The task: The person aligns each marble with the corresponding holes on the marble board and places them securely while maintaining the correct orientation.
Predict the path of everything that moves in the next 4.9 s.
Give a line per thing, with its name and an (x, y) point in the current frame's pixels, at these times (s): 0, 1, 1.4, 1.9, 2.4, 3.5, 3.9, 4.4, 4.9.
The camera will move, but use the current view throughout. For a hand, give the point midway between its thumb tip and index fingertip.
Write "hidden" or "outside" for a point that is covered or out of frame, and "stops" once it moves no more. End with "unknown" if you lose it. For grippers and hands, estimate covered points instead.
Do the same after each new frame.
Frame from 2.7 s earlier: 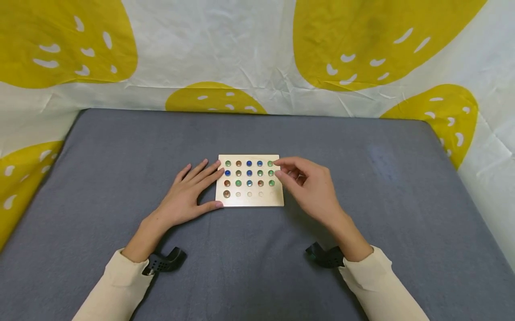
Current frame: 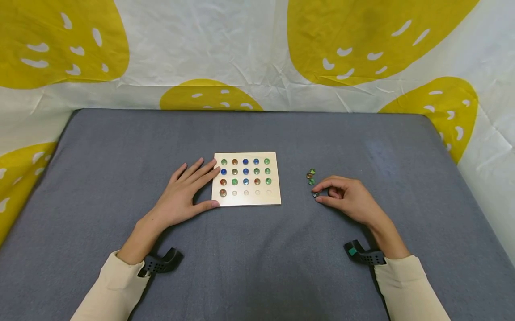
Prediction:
clear brownish glass marble: (315, 194) (315, 193) (311, 190) (290, 185) (268, 187) (237, 190) (235, 193) stops
right hand: (322, 196) (322, 196) (316, 194) (293, 188) (272, 189) (239, 191) stops

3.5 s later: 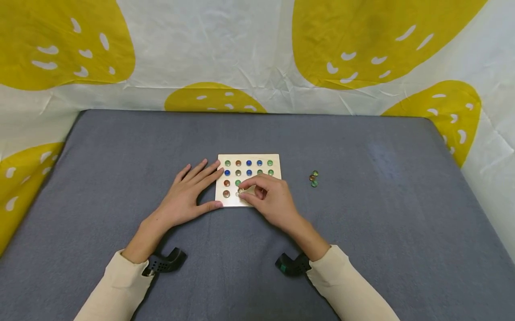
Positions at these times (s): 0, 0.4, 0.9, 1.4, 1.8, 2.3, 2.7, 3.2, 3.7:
right hand: (243, 192) (241, 196) (241, 197) (241, 196) (241, 196) (241, 196) (243, 193) (262, 183) (284, 175)

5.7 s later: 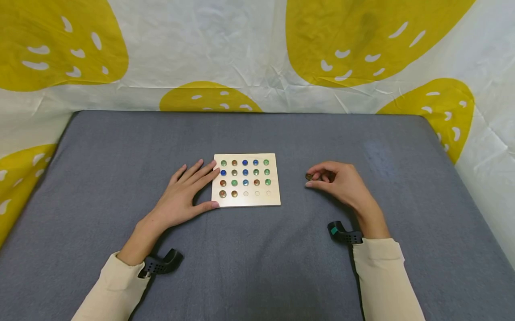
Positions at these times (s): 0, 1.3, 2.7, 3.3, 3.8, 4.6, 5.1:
amber glass marble: (308, 177) (306, 179) (299, 175) (279, 178) (264, 183) (248, 192) (247, 194)
right hand: (313, 180) (309, 181) (302, 177) (283, 182) (267, 186) (251, 195) (250, 196)

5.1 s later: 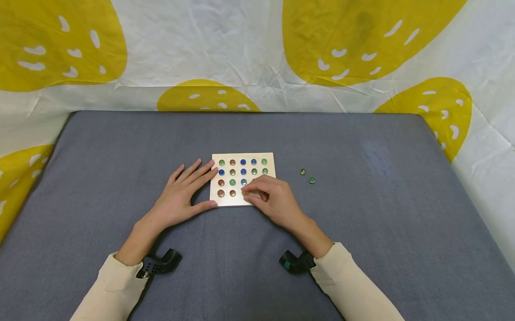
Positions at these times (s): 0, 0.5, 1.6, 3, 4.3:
right hand: (248, 195) (247, 195) (250, 193) (310, 169) (306, 173)

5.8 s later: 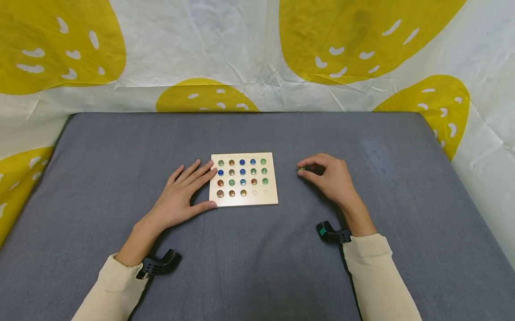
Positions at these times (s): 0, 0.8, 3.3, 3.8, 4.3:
yellow-green glass marble: (301, 169) (285, 171) (254, 191) stops
right hand: (304, 170) (287, 174) (256, 194) (257, 194) (262, 190)

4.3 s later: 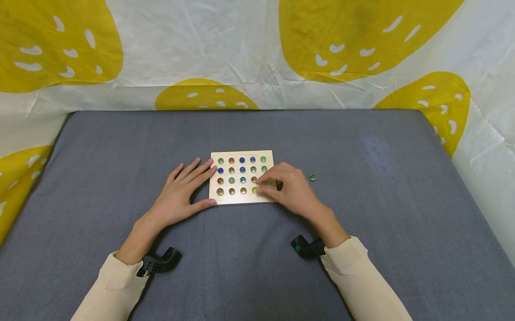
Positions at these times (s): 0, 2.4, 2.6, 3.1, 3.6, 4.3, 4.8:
green glass marble: (312, 177) (312, 177) (312, 177) (311, 177) (305, 176) (286, 177) (274, 184)
right hand: (262, 188) (318, 178) (317, 179) (316, 178) (310, 176) (290, 180) (278, 187)

